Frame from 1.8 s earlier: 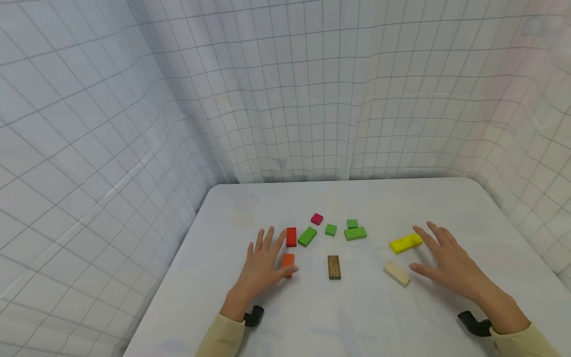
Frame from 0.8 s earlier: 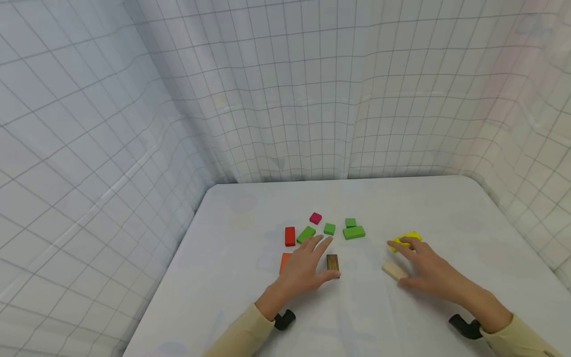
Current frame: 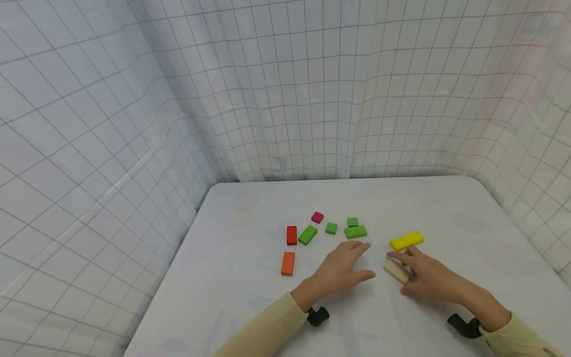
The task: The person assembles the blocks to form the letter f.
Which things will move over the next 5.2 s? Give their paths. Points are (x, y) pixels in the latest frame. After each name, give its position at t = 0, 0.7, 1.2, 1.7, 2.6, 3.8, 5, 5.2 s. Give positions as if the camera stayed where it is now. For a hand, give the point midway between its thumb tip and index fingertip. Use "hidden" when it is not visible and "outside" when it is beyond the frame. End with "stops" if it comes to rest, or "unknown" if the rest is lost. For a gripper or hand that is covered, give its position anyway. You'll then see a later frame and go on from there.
pale wooden block: (397, 272) (394, 274) (384, 273) (373, 276) (357, 284) stops
dark brown wooden block: (333, 262) (333, 262) (333, 262) (333, 262) (318, 259) stops
left hand: (363, 259) (366, 266) (365, 269) (359, 276) (344, 286) (347, 289) (349, 279) (349, 279)
right hand: (383, 272) (381, 275) (372, 274) (362, 277) (346, 286) (349, 289) (384, 241) (389, 239)

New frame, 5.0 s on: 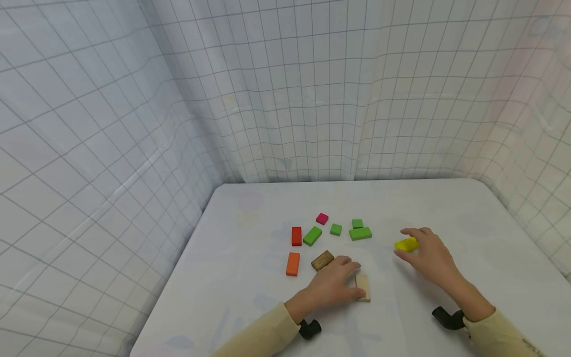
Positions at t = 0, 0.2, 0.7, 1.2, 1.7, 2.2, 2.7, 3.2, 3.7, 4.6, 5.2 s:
long yellow block: (409, 244) (411, 243) (411, 243) (409, 244) (409, 243) (408, 244) (402, 242) (392, 243) (379, 250) (366, 258) (362, 258)
right hand: (388, 242) (393, 240) (397, 240) (396, 241) (396, 241) (396, 241) (388, 240) (377, 240) (365, 247) (352, 257) (347, 257)

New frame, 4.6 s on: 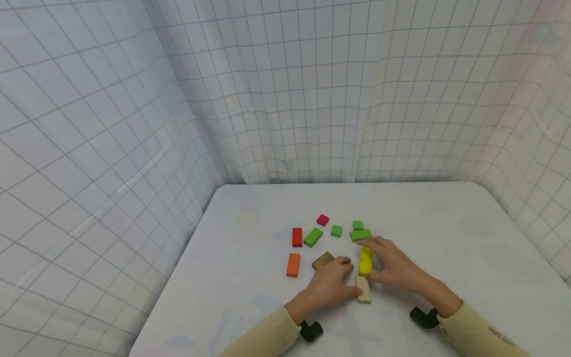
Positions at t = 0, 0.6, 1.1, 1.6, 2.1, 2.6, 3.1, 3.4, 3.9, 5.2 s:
left hand: (349, 278) (349, 279) (349, 279) (350, 279) (350, 278) (347, 275) (327, 254) (321, 259) (319, 263) (323, 260)
right hand: (352, 259) (347, 258) (346, 259) (346, 259) (350, 266) (352, 273) stops

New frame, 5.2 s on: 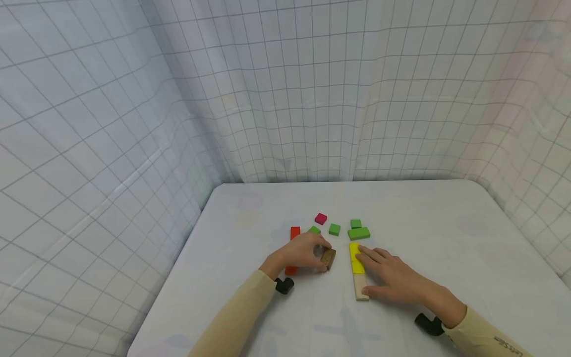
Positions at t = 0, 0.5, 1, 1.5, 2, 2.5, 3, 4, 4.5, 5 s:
dark brown wooden block: (328, 259) (333, 246) (340, 239) (345, 232) (353, 233) stops
small green square block: (335, 229) (335, 229) (337, 225) (341, 219) stops
left hand: (321, 259) (325, 246) (333, 239) (338, 232) (344, 231) (344, 232) (344, 232) (337, 229) (321, 225) (309, 230)

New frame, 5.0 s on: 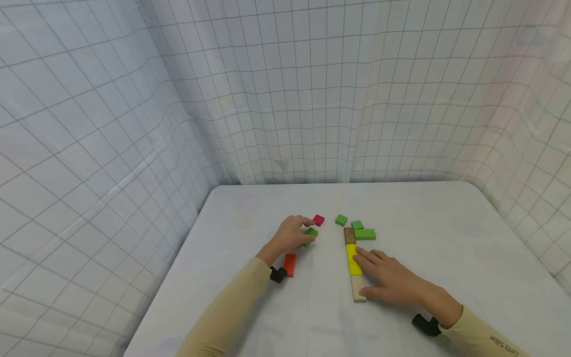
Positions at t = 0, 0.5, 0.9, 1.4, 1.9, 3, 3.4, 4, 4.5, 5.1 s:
green rectangular block: (310, 234) (310, 234) (311, 234) (311, 235) (313, 232) (323, 229) (329, 229) (334, 230) stops
left hand: (306, 231) (303, 235) (303, 236) (302, 235) (303, 233) (314, 229) (319, 228) (324, 230) stops

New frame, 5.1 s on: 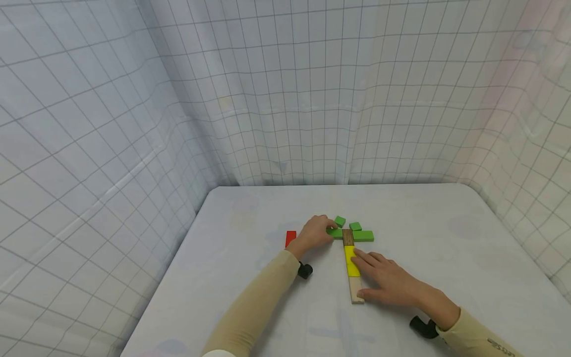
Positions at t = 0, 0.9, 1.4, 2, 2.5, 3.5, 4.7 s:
left hand: (325, 233) (325, 228) (321, 223) (307, 233) (292, 243) (283, 264) (285, 265)

